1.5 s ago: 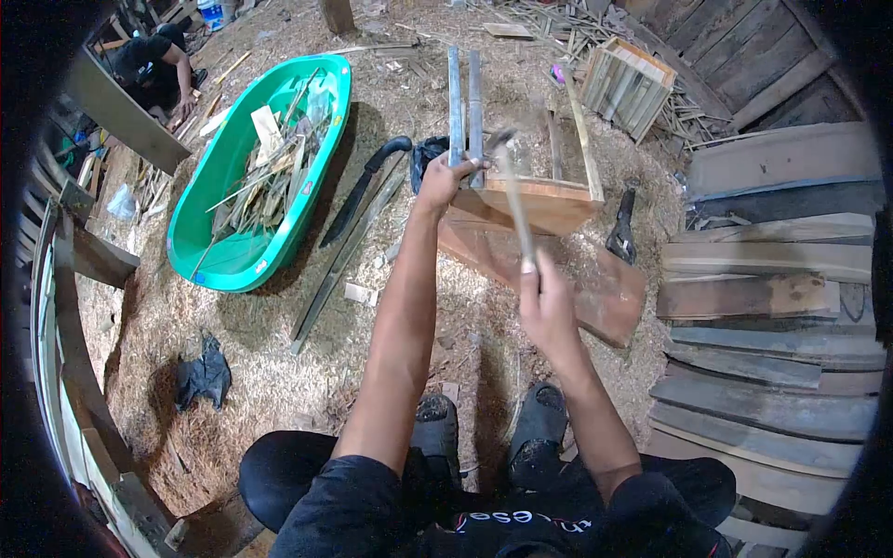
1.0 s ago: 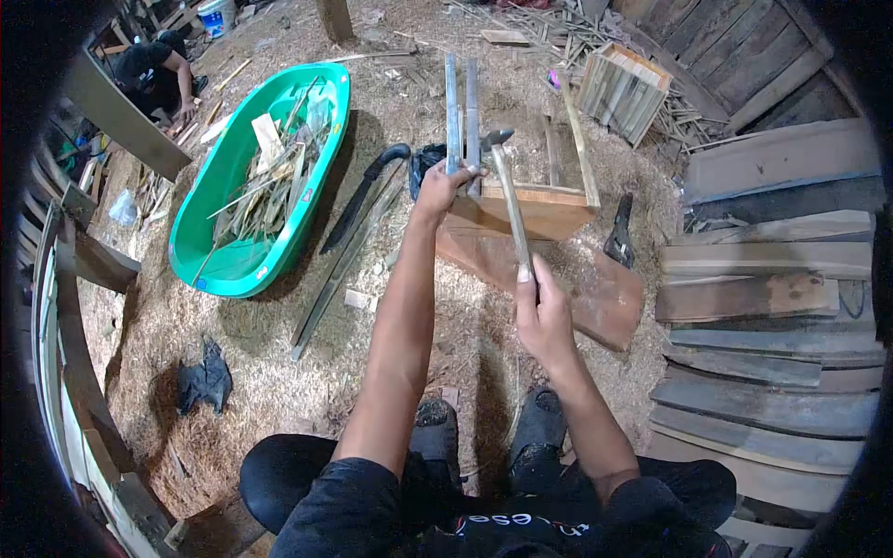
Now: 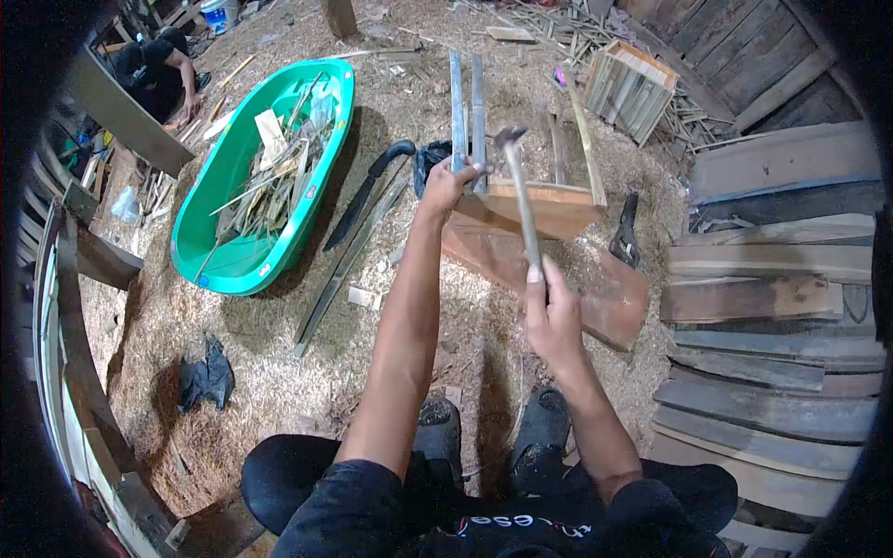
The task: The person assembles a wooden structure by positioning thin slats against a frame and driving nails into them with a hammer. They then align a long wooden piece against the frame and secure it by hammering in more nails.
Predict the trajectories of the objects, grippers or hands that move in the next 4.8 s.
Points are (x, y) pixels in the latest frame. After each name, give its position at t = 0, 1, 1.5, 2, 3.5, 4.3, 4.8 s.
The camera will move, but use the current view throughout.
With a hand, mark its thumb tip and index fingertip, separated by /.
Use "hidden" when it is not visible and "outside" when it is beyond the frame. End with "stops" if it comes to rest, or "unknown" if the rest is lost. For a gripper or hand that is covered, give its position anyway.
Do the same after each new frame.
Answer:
wooden-handled hammer: (525, 206) (519, 214) (508, 222) (507, 224) (525, 201) (524, 208) (510, 233)
right hand: (530, 275)/(528, 263) (533, 271)/(532, 256) (528, 270)/(527, 262) (526, 279)/(524, 275) (531, 277)/(525, 258) (528, 276)/(521, 273) (522, 284)/(524, 284)

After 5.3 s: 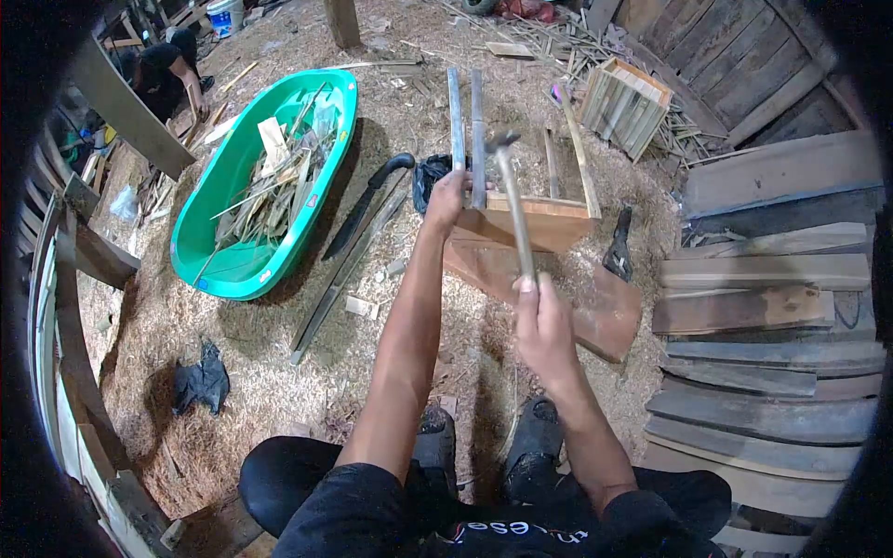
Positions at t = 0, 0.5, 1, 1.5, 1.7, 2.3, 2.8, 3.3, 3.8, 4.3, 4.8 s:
wooden-handled hammer: (518, 216) (516, 225) (499, 244) (519, 219) (507, 238) (510, 243) (517, 221) (506, 240) (544, 210) (514, 246) (510, 237)
right hand: (525, 286)/(524, 292) (520, 289)/(521, 290) (517, 298)/(520, 307) (524, 289)/(528, 293) (527, 289)/(530, 292) (523, 298)/(526, 310) (526, 287)/(529, 292) (525, 290)/(531, 300) (550, 277)/(550, 286) (539, 285)/(544, 294) (526, 292)/(532, 299)

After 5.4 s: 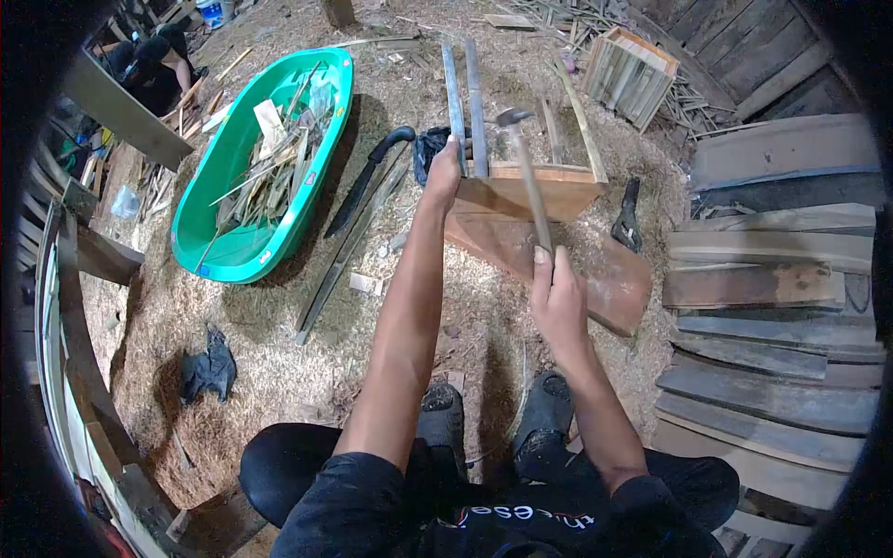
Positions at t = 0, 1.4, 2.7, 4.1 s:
wooden-handled hammer: (534, 195) (627, 153) (622, 183) (618, 189)
wooden frame with thin slats: (530, 179) (545, 199) (532, 198) (530, 201)
left hand: (449, 135)/(473, 142) (501, 147)/(497, 161) (484, 144)/(475, 153) (479, 181)/(470, 185)
right hand: (541, 256)/(544, 263) (610, 161)/(601, 169) (599, 189)/(589, 195) (600, 191)/(586, 196)

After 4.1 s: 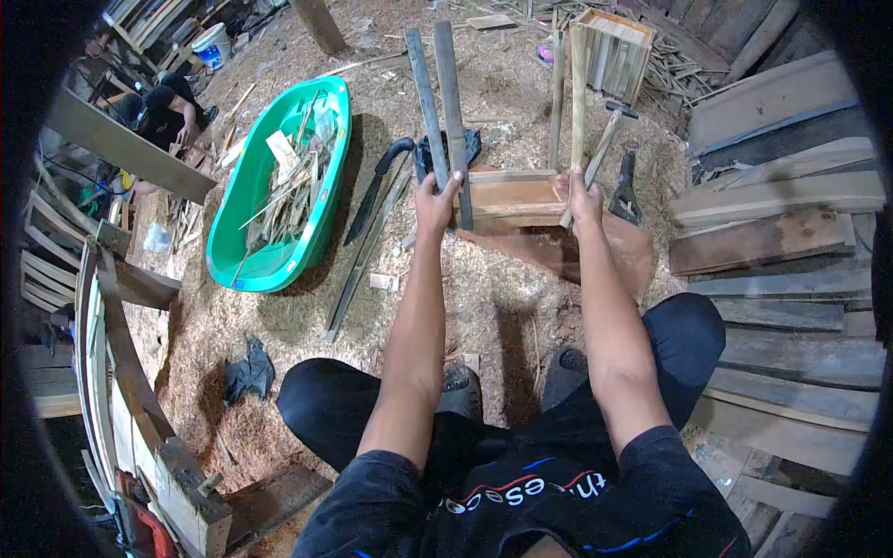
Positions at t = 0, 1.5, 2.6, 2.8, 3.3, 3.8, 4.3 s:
wooden-handled hammer: (594, 163) (595, 150) (607, 151) (613, 141) (517, 162) (476, 186) (480, 202)
wooden frame with thin slats: (511, 187) (511, 182) (517, 166) (520, 162) (518, 171) stops
left hand: (460, 176)/(455, 180) (468, 180)/(457, 194) (406, 136)/(458, 147) (413, 136)/(463, 148) (472, 185)/(456, 161) stops
right hand: (576, 167)/(566, 174) (576, 159)/(567, 172) (593, 150)/(591, 160) (597, 144)/(594, 157) (510, 204)/(514, 224) (485, 229)/(495, 232) (492, 237)/(502, 235)

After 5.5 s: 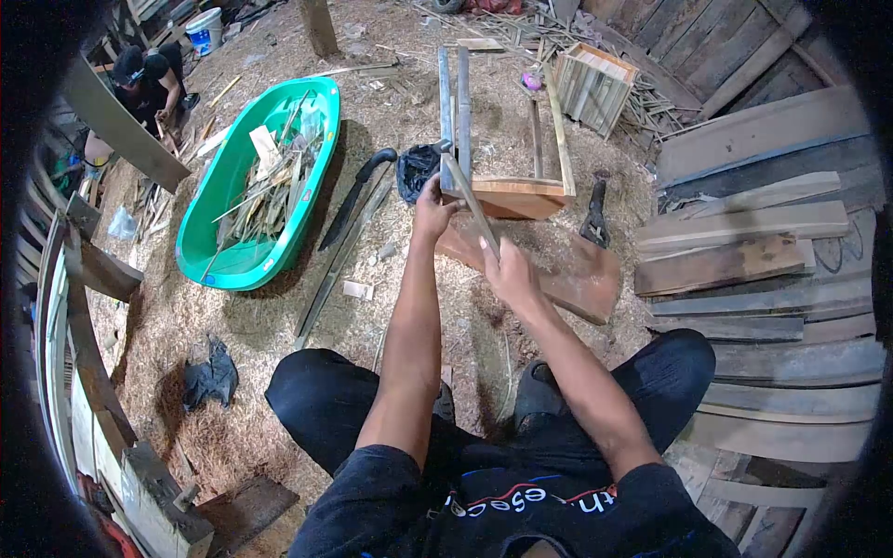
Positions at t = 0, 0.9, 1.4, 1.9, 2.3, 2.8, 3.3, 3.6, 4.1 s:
wooden-handled hammer: (472, 204) (477, 192) (479, 217) (479, 195) (482, 205) (477, 222) (499, 198) (504, 199) (586, 211)
right hand: (485, 246)/(493, 245) (487, 236)/(493, 232) (488, 244)/(497, 256) (491, 241)/(498, 250) (491, 245)/(499, 254) (488, 256)/(499, 268) (502, 239)/(511, 254) (509, 242)/(517, 253) (573, 229)/(572, 243)

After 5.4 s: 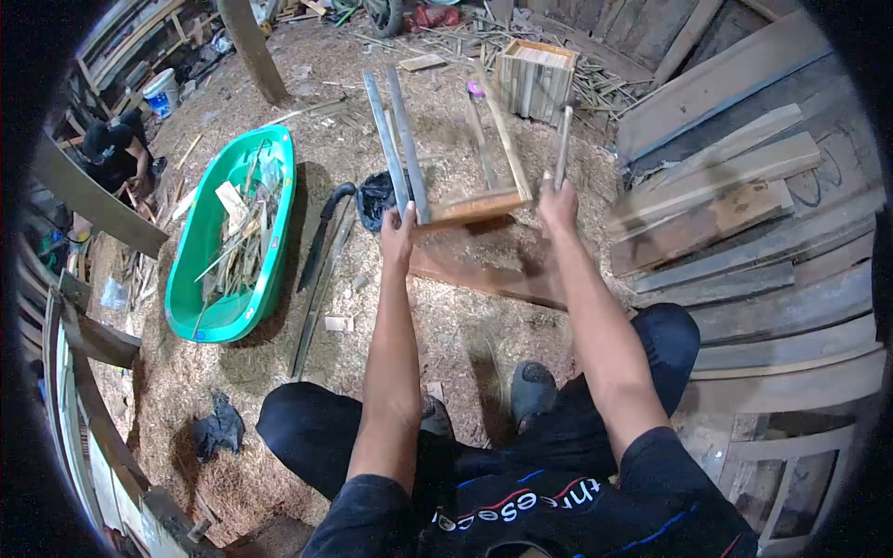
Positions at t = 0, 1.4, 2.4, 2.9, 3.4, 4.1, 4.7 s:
wooden-handled hammer: (561, 159) (543, 169) (540, 172) (541, 171) (542, 170) (542, 175) (537, 180)
wooden frame with thin slats: (467, 204) (472, 223) stops
left hand: (413, 208)/(408, 207) (428, 201)/(427, 206) (418, 189)/(415, 186) (418, 188)/(416, 187) (418, 185)/(415, 186) (416, 187)/(414, 186) (397, 203)/(407, 213)
right hand: (545, 173)/(552, 186) (526, 179)/(524, 193) stops

